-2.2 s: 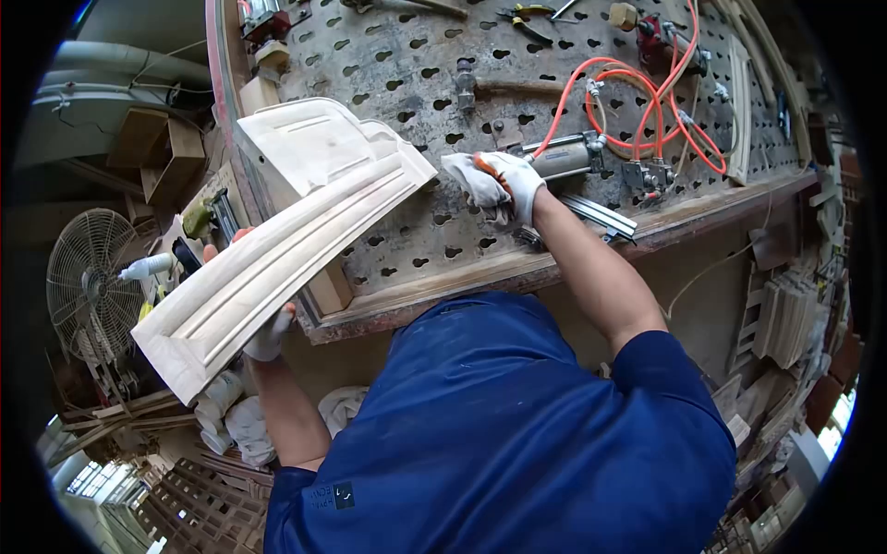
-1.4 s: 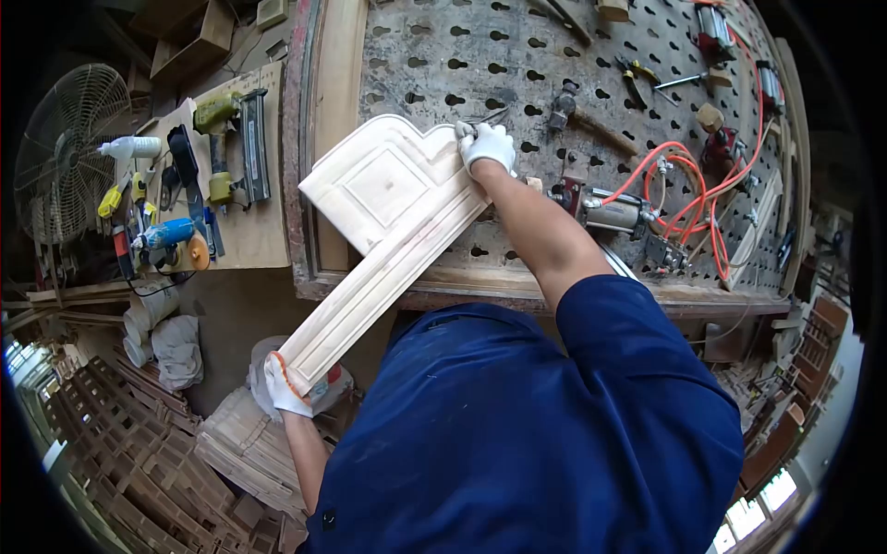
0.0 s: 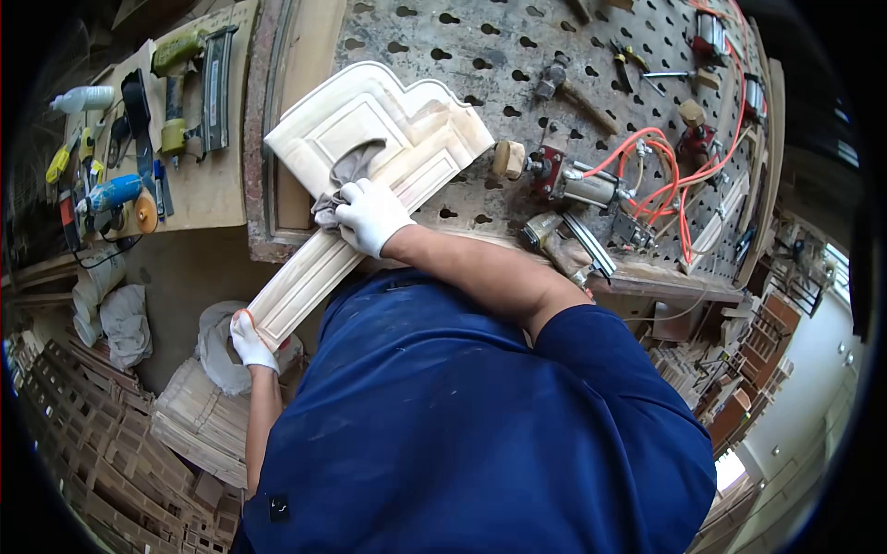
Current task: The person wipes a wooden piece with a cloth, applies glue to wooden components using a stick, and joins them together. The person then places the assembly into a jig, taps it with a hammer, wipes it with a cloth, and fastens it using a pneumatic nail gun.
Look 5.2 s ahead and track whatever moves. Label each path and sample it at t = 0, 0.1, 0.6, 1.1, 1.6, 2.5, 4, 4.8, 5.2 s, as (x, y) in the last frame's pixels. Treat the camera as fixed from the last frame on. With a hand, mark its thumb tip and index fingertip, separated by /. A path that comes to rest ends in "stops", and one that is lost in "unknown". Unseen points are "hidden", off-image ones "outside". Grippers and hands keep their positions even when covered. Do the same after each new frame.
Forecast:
pale carved wooden rail-and-panel assembly: (363, 197) (366, 194) (365, 196) (370, 197) (375, 193) (524, 340) (645, 432) (644, 430) (587, 440)
grey wiping cloth: (345, 177) (388, 137) (446, 110) (500, 57) (535, 26) (535, 26) hidden hidden hidden
left hand: (241, 309)/(242, 308) (241, 310)/(245, 309) (242, 308)/(249, 306) (237, 303)/(245, 302) (341, 214)/(319, 206) (416, 312)/(421, 274) (659, 407)/(652, 403) (658, 419)/(653, 412) (598, 442)/(599, 432)
right hand: (347, 219)/(345, 214) (393, 176)/(394, 171) (435, 121)/(443, 123) (504, 60)/(521, 47) (430, 178)/(432, 180) (537, 417)/(554, 395) (638, 454)/(636, 451) (633, 445)/(630, 442) (574, 445)/(572, 439)

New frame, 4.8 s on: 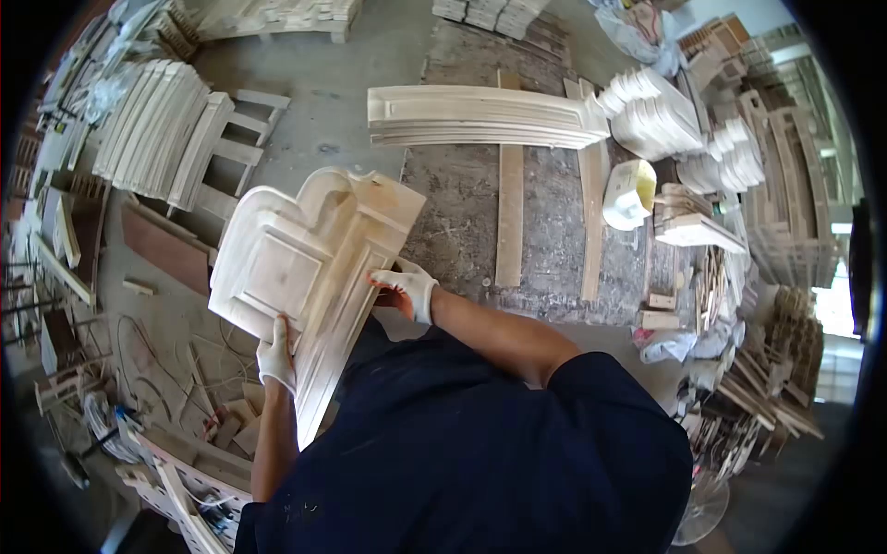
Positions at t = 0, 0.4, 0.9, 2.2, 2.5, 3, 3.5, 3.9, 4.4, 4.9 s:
pale carved wooden rail-and-panel assembly: (322, 288) (537, 254) (573, 252) (559, 256) (554, 256) (458, 287) (406, 331) (179, 391) (93, 324) (33, 272)
left hand: (278, 315)/(287, 315) (447, 250)/(432, 261) (469, 236)/(451, 248) (485, 225)/(465, 219) (386, 285)/(344, 283) (360, 278)/(359, 293) (332, 319)/(341, 329) (217, 382)/(231, 385) (172, 385)/(179, 381) (91, 307)/(111, 319)
right hand: (372, 269)/(370, 261) (507, 270)/(502, 274) (528, 272)/(526, 280) (558, 304)/(548, 294) (542, 274)/(535, 280) (540, 259)/(529, 261) (541, 254)/(521, 256) (351, 262)/(332, 265) (170, 223)/(176, 232) (83, 216)/(87, 217)

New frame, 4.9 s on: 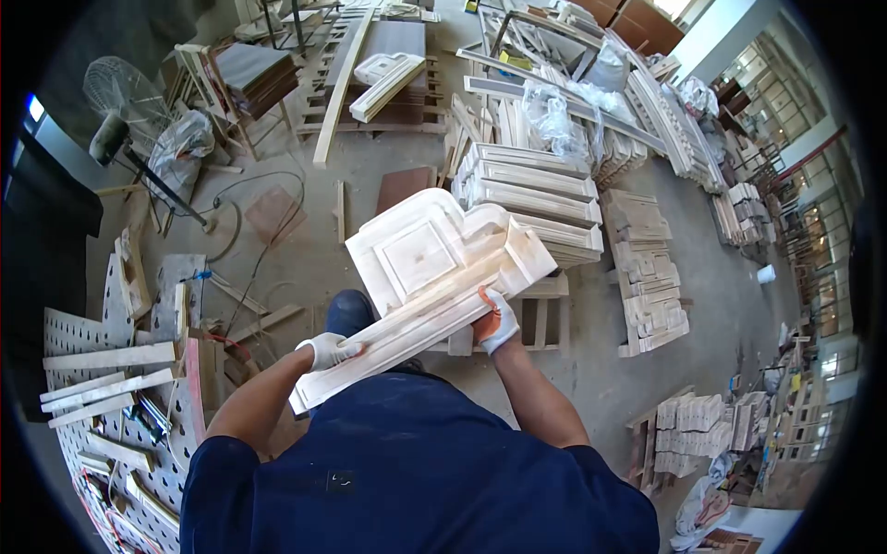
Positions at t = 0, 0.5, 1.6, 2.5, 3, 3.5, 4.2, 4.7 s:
pale carved wooden rail-and-panel assembly: (430, 294) (378, 72) (388, 55) (436, 84) hidden hidden hidden hidden
left hand: (367, 349)/(350, 354) (351, 168)/(339, 186) (375, 83)/(363, 94) (430, 267)/(434, 264) (530, 424)/(532, 416) outside outside outside
right hand: (483, 289)/(475, 282) (426, 137)/(432, 135) (417, 220)/(416, 221) (472, 339)/(474, 338) outside outside outside outside

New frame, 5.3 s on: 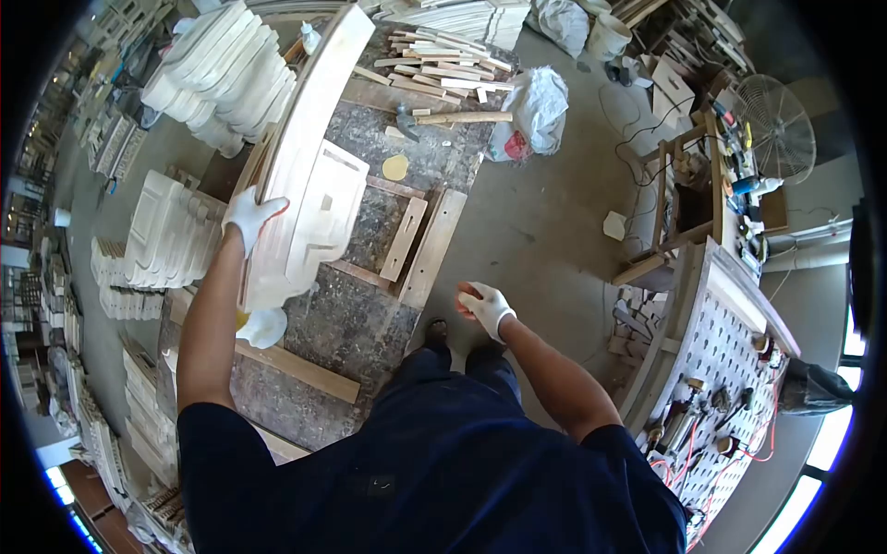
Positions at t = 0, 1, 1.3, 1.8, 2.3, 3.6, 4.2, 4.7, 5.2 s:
curved moulded wooden rail with dark back: (298, 152) (288, 265) (334, 223) (425, 175) (540, 196) (766, 356) (712, 367) (707, 362) (709, 360)
scalloped wooden panel with dark back: (328, 208) (433, 274) (443, 233) (527, 229) (619, 278) (777, 373) (720, 326) stops
left hand: (284, 201)/(277, 193) (283, 304)/(289, 292) (309, 268)/(319, 255) (401, 185)/(410, 179) (528, 171)/(538, 167) (809, 328)/(796, 346) (736, 324)/(728, 315) (732, 333)/(727, 331) (731, 329)/(726, 328)
right hand: (458, 295)/(454, 288) (456, 242)/(461, 259) (496, 196)/(487, 216) (584, 214)/(572, 225) (658, 290)/(643, 290) (773, 380)/(764, 362) (715, 363)/(704, 371) (708, 354)/(697, 365) (713, 349)/(699, 363)

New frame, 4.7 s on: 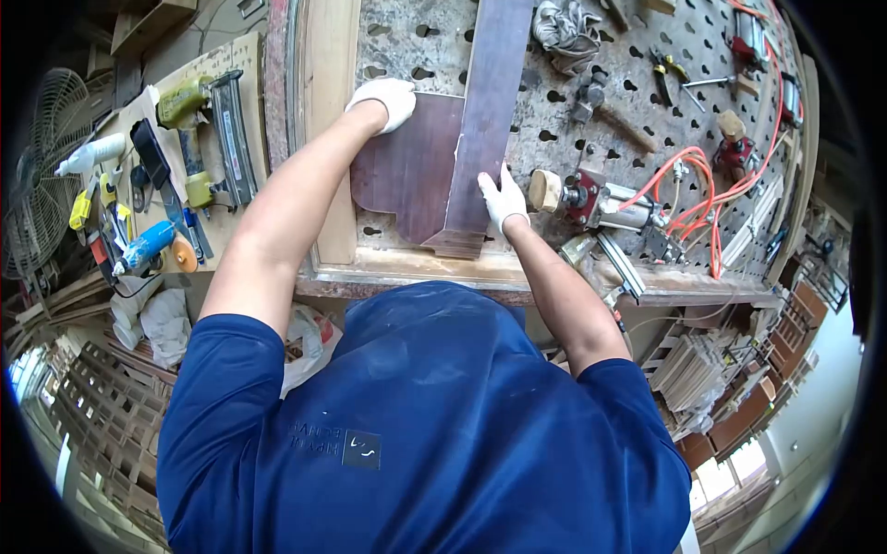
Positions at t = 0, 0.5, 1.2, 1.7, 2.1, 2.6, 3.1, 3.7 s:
curved moulded wooden rail with dark back: (485, 118) (483, 127) (477, 150) stops
steel hammer with wooden handle: (608, 116) (608, 116) (608, 116) (608, 116) (608, 116) (608, 116) (621, 110) (521, 261)
left hand: (410, 97)/(405, 91) (401, 108)/(400, 96) (400, 170)/(390, 122) (392, 150)/(378, 101) (388, 174)/(383, 120) (388, 183)/(383, 129) stops
right hand: (480, 175)/(500, 163) (473, 184)/(497, 170) (527, 227)/(530, 207) (679, 252)/(681, 252) (686, 257)/(687, 258) (632, 138)/(640, 126) (609, 109)/(611, 96) (507, 236)/(507, 249)

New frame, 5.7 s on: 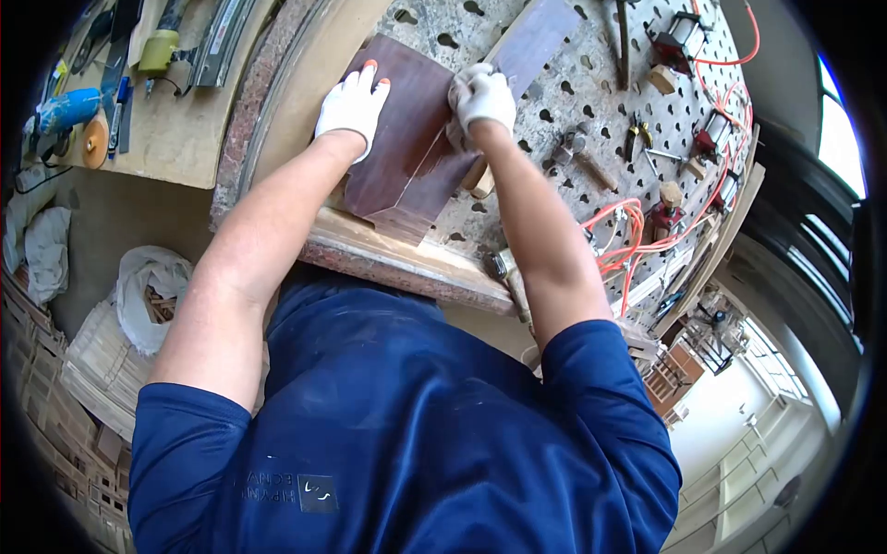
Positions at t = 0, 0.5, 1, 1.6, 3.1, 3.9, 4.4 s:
grey wiping cloth: (463, 100) (463, 101) (424, 139) (399, 203) (559, 69) stops
olive pneumatic nail gun with air hose: (511, 277) (511, 277) hidden hidden (519, 266) (481, 145) (457, 185)
left hand: (365, 126)/(380, 80) (315, 177)/(316, 139) (316, 211)/(308, 186) (309, 210)/(302, 191) stops
right hand: (454, 91)/(460, 96) (454, 99)/(466, 98) (399, 168)/(404, 164) (384, 223)/(384, 217) (506, 289)/(529, 256) (471, 156)/(476, 148) (446, 203)/(448, 196)

